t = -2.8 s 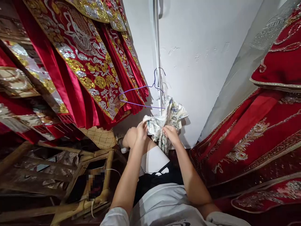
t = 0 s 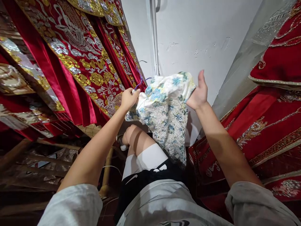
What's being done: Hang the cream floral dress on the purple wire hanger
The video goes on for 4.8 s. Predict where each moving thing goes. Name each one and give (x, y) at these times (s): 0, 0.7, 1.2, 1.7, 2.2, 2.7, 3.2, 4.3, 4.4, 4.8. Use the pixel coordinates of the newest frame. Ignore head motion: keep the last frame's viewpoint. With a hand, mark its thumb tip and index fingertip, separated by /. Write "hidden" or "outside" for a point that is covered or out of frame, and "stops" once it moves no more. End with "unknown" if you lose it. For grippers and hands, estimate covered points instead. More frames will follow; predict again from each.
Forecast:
cream floral dress: (166, 113) (159, 117) (159, 120) (154, 116) (163, 118) (163, 120) (158, 114) (163, 130) (163, 134) (165, 133)
purple wire hanger: (141, 82) (163, 79) (159, 86) stops
left hand: (139, 89)/(134, 96) (134, 101)/(144, 104) unknown
right hand: (186, 81)/(174, 90) (181, 96)/(185, 86) (165, 115)/(165, 102) (160, 129)/(161, 133) (162, 102)/(163, 105) (161, 95)/(161, 100) (158, 115)/(160, 119) (162, 126)/(162, 131) (165, 117)/(157, 123) (161, 116)/(164, 116)

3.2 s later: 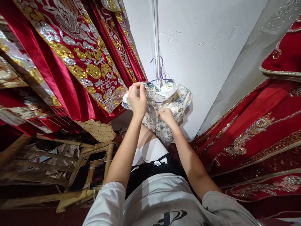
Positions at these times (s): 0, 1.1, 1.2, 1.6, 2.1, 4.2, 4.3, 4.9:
cream floral dress: (159, 110) (164, 126) (164, 130) (166, 130) (154, 121) (174, 126) (173, 129) (155, 107)
purple wire hanger: (160, 80) (160, 80) (160, 80) (160, 80) (160, 80) (173, 90) (163, 90) (159, 88)
left hand: (142, 86)/(143, 88) (146, 114)/(148, 116) (159, 117)/(161, 119) (158, 111)/(161, 121) (137, 124)/(131, 125) (160, 91)/(160, 93) (158, 94)/(160, 95) unknown
right hand: (158, 112)/(160, 115) (163, 122)/(163, 128) (166, 113)/(158, 119) (162, 112)/(165, 112) (165, 101)/(162, 100) (186, 122)/(172, 102) (176, 117)/(164, 100) (182, 119)/(172, 119)

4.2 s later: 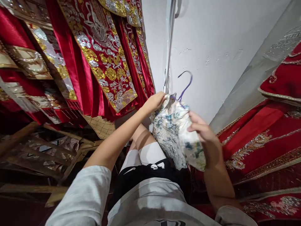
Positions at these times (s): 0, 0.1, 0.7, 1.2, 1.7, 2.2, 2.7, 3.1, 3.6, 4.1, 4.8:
cream floral dress: (176, 132) (175, 135) (161, 112) (155, 120) (160, 120) (164, 118) (166, 120) (157, 116) (174, 128) (175, 142) (163, 127)
purple wire hanger: (180, 98) (170, 97) (168, 95) (165, 92) stops
right hand: (189, 129)/(177, 109) (181, 122)/(170, 106) (185, 126)/(175, 124) (163, 129)/(167, 135) (169, 126)/(170, 132) (164, 97)/(164, 99) (162, 92)/(163, 97) (160, 122)/(160, 126) (170, 120)/(165, 124) (174, 133)/(172, 130) (177, 110)/(171, 108)

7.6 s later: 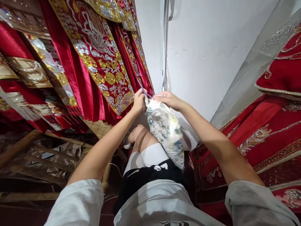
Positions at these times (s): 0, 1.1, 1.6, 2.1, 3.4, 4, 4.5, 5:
cream floral dress: (167, 129) (168, 121) (165, 116) (164, 120) (163, 118) (165, 120) (165, 119) (169, 139)
purple wire hanger: (144, 93) (157, 86) (164, 82) (162, 95) stops
left hand: (146, 93)/(146, 95) (153, 117)/(153, 116) (152, 119)/(150, 119) (155, 130)/(154, 128) (164, 139)/(167, 140) (163, 89)/(163, 92) unknown
right hand: (152, 97)/(154, 102) (184, 90)/(185, 97) (189, 93)/(187, 95) (204, 116)/(203, 116) (173, 87)/(174, 91) (165, 100)/(166, 106) (165, 126)/(165, 131) (172, 121)/(166, 126)

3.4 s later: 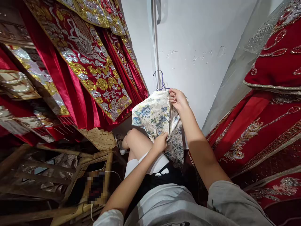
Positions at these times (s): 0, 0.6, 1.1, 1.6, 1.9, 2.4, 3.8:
cream floral dress: (161, 121) (163, 122) (163, 121) (168, 141) (165, 137) (165, 130) (164, 126)
purple wire hanger: (162, 88) (162, 88) (162, 88) (162, 88) (162, 88) (162, 88) (162, 96)
left hand: (163, 141)/(167, 141) (158, 92)/(158, 94) unknown
right hand: (167, 89)/(169, 93) (161, 102)/(162, 108) (163, 128)/(164, 133) (169, 122)/(164, 127) (160, 128)/(160, 126) (175, 99)/(172, 98) (189, 108)/(188, 105)

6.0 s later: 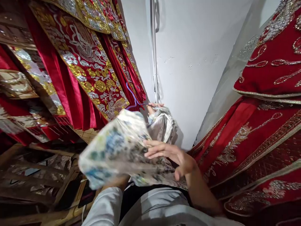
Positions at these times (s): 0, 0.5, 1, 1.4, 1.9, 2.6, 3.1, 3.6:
cream floral dress: (134, 148) (155, 123) (151, 125) (152, 124) (157, 125) (160, 122) (158, 124) (160, 125)
right hand: (184, 188)/(151, 155) (173, 137)/(165, 136) (158, 137)/(159, 144) (161, 137)/(161, 141) (170, 137)/(171, 142) (157, 98)/(155, 102) unknown

